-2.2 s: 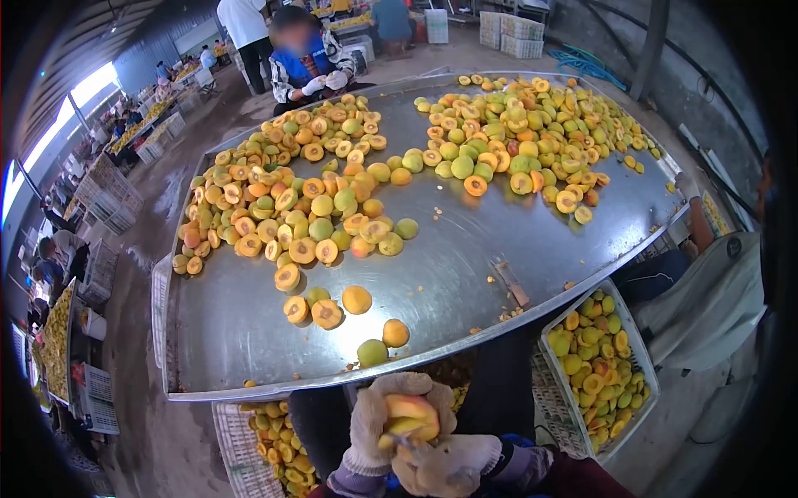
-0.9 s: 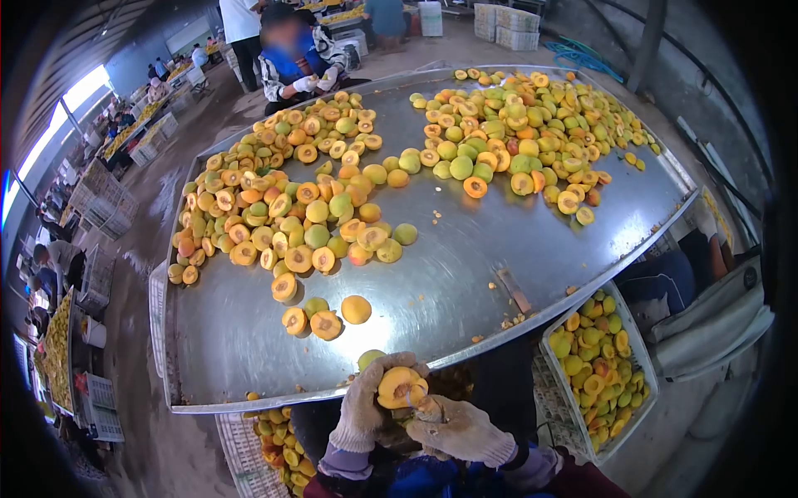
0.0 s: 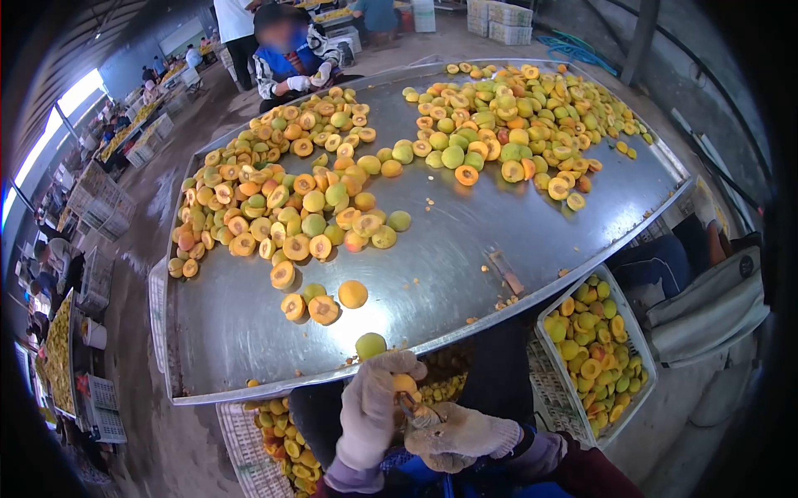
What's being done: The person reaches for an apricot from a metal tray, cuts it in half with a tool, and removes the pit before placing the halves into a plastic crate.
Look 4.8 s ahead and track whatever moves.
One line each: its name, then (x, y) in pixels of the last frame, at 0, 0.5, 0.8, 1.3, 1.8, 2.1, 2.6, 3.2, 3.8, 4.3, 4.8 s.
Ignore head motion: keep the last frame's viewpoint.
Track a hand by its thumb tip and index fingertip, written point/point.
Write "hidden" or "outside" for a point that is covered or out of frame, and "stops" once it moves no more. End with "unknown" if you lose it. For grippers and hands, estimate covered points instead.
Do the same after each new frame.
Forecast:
orange apricot half: (404, 387) (397, 400) (409, 406) (405, 407) (423, 428) (413, 420) (389, 402) hidden hidden hidden hidden
green apricot half: (370, 346) (370, 346) (370, 346) (370, 346) (370, 346) (370, 346) (370, 346) (376, 341) (388, 365) (406, 383) (411, 388)
metal pitting knife: (415, 410) (408, 416) (412, 423) (408, 419) (422, 440) (418, 434) (404, 449) (406, 408) (407, 387) (415, 404) (416, 408)
left hand: (389, 379)/(399, 364) (373, 410)/(385, 377) (378, 392)/(400, 381) (371, 404)/(392, 379) (407, 428)/(414, 396) (381, 400)/(419, 397) (354, 368)/(388, 377) (374, 343)/(367, 328) (357, 345)/(391, 336) (384, 384)/(398, 359) (398, 384)/(408, 362)
right hand: (407, 440)/(416, 449) (399, 448)/(401, 431) (400, 453)/(402, 456) (402, 450)/(400, 440) (422, 466)/(416, 475) (436, 461)/(415, 468) (428, 474)/(423, 476) (403, 433)/(405, 426) (397, 409)/(408, 397) (400, 433)/(405, 418) (408, 435)/(411, 431)

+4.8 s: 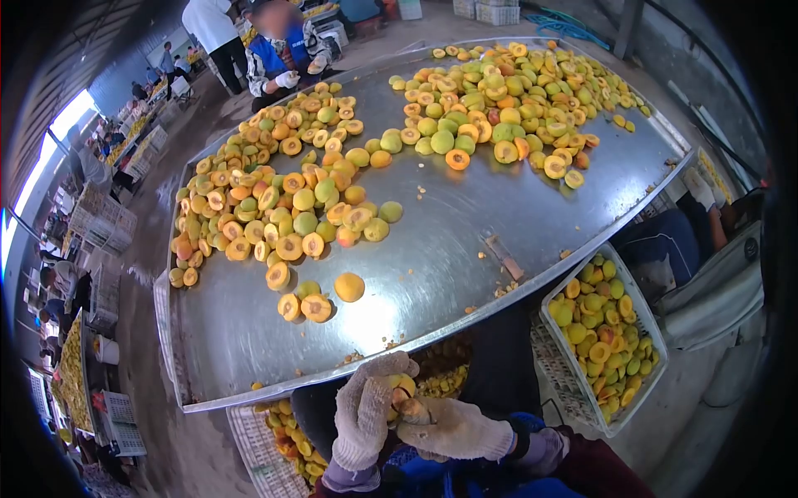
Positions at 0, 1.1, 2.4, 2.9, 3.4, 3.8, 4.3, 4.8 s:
green apricot half: (401, 387) hidden hidden (366, 419) (373, 421) (354, 426) (350, 446) (341, 440)
metal pitting knife: (409, 407) hidden hidden hidden hidden hidden (376, 444) (374, 443)
left hand: (381, 386)/(397, 361) (435, 397)/(430, 373) unknown
right hand: (400, 435)/(405, 431) (439, 439)/(436, 441) unknown

